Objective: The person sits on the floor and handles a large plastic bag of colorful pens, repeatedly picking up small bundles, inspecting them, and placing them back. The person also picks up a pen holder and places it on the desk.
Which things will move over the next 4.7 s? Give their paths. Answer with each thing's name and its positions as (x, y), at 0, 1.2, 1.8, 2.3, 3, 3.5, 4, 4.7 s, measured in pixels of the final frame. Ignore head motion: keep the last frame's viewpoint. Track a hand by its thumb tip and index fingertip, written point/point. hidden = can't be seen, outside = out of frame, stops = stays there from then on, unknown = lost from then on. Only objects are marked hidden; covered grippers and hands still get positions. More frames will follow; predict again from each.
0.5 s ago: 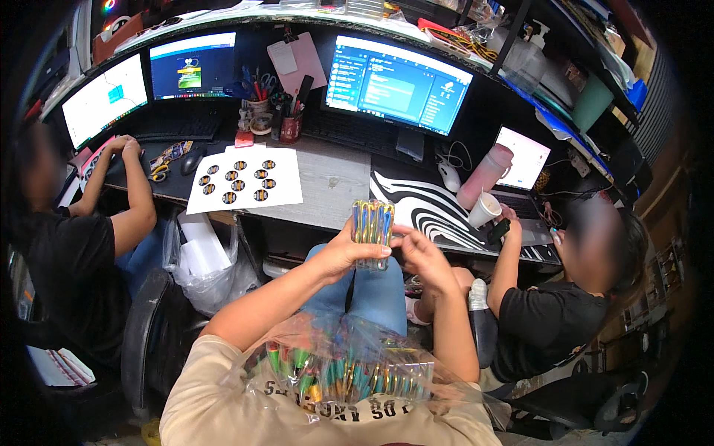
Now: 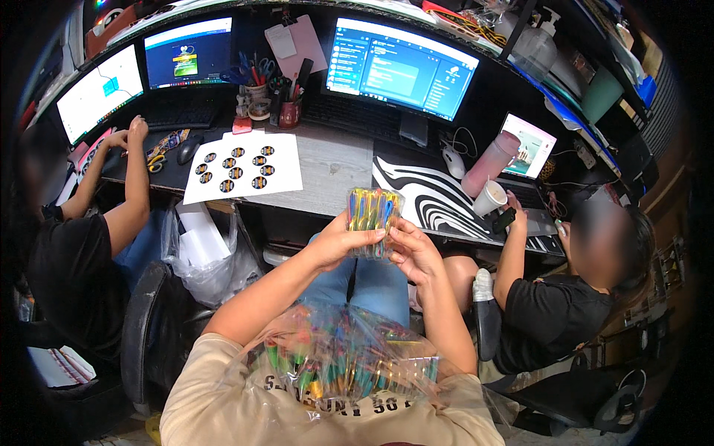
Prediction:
thick bundle of clear packs with colorful cables: (365, 221) (347, 215) (358, 227) (369, 248) (356, 282) (368, 293) (363, 277) (373, 189)
thin bundle of clear packs with colorful cables: (389, 222) (419, 199) stops
yellow rubber band: hidden hidden hidden hidden (410, 259) (376, 294) hidden hidden
left hand: (382, 235)/(379, 202) (360, 234)/(364, 219) (368, 259)/(373, 228) (362, 297)/(386, 258) (337, 332)/(388, 279) (342, 320)/(383, 278) (341, 313)/(366, 278) (311, 202)/(337, 208)
right hand: (391, 229)/(386, 219) (449, 188)/(449, 197) (408, 223)/(412, 201) (383, 263)/(371, 225) (461, 260)/(444, 222) (376, 323)/(364, 275) (377, 292)/(361, 262) (387, 196)/(385, 183)

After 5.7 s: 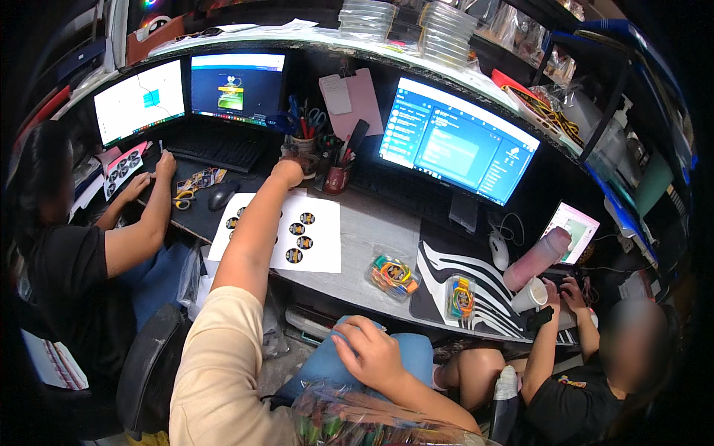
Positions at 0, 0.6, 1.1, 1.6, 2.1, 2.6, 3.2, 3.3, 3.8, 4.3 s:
yellow rubber band: hidden hidden hidden hidden hidden hidden hidden hidden (384, 207) (425, 309)
left hand: (299, 172)/(305, 164) (311, 161)/(304, 162) (309, 163)/(303, 161) (303, 162)/(297, 158) (303, 152)/(294, 147) (300, 153)/(293, 148) (303, 150)/(296, 149) (301, 144)/(296, 145) (368, 211)/(367, 209) (406, 297)/(404, 297)
right hand: (336, 339)/(340, 328) (347, 330)/(349, 321) (347, 331)/(350, 320) (346, 328)/(348, 314) (345, 330)/(348, 317) (344, 331)/(348, 319) (345, 332)/(348, 321) (345, 332)/(349, 321) (397, 305)/(411, 282) (442, 326)/(439, 320)

